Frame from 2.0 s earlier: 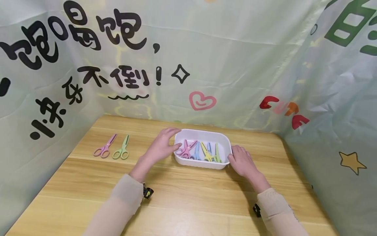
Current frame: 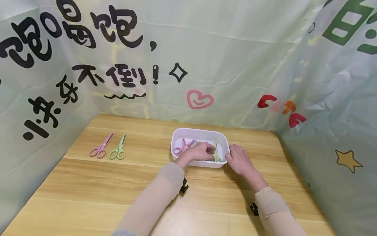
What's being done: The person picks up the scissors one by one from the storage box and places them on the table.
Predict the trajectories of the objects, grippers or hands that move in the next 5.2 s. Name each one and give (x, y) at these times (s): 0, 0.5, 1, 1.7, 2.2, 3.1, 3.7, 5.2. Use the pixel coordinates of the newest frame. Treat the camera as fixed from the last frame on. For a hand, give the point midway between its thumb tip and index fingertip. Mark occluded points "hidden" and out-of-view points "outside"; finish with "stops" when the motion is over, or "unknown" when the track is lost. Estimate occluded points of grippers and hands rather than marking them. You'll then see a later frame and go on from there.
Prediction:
light green scissors: (216, 155) (217, 155) (217, 155) (218, 152) (216, 148) (213, 142) (208, 142) (181, 138)
left hand: (219, 154) (220, 155) (221, 155) (222, 154) (221, 150) (218, 145) (212, 145) (184, 140)

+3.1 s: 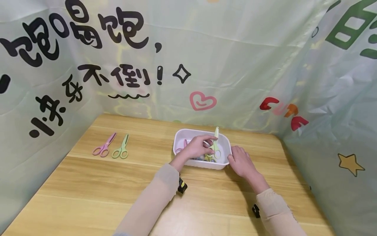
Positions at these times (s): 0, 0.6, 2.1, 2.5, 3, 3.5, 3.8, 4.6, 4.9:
light green scissors: (215, 144) (210, 143) (184, 139) (174, 139) (162, 140) (152, 144) (147, 147) (141, 148) (141, 149)
left hand: (220, 146) (215, 146) (187, 140) (177, 139) (165, 141) (154, 145) (150, 147) (143, 149) (142, 150)

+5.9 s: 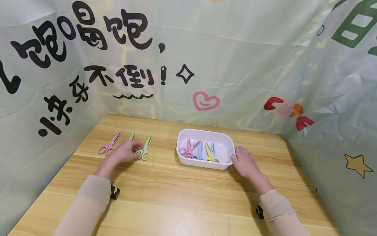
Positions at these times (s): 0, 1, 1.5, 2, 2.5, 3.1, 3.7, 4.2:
left hand: (144, 152) (138, 153) (138, 153) (146, 147) (163, 141) (183, 143) (199, 147) (205, 152)

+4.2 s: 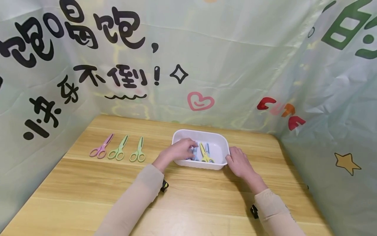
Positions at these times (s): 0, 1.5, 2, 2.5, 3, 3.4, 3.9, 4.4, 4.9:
light blue scissors: (195, 153) (198, 153) (198, 153) (199, 153) (200, 152) (199, 150) (199, 149) (196, 146) (192, 140)
left hand: (200, 153) (201, 155) (200, 155) (200, 154) (199, 154) (199, 152) (198, 151) (195, 147) (192, 143)

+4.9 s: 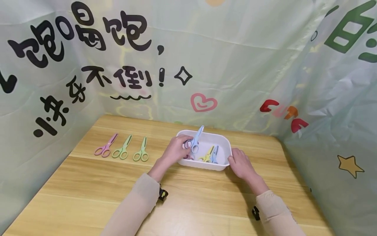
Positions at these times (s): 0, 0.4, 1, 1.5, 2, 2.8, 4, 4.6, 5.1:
light blue scissors: (195, 141) (189, 138) (176, 137) (168, 138) (163, 142) (160, 148) (160, 152) stops
left hand: (195, 144) (189, 141) (175, 140) (168, 142) (163, 145) (161, 151) (161, 156) stops

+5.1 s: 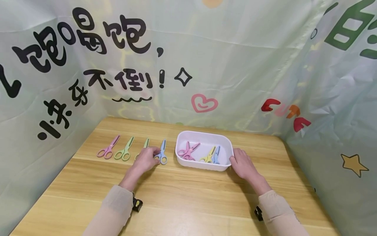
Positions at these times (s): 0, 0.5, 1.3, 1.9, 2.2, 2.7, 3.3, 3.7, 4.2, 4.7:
left hand: (162, 157) (167, 148) (186, 143) (202, 146) (206, 148) (208, 156) stops

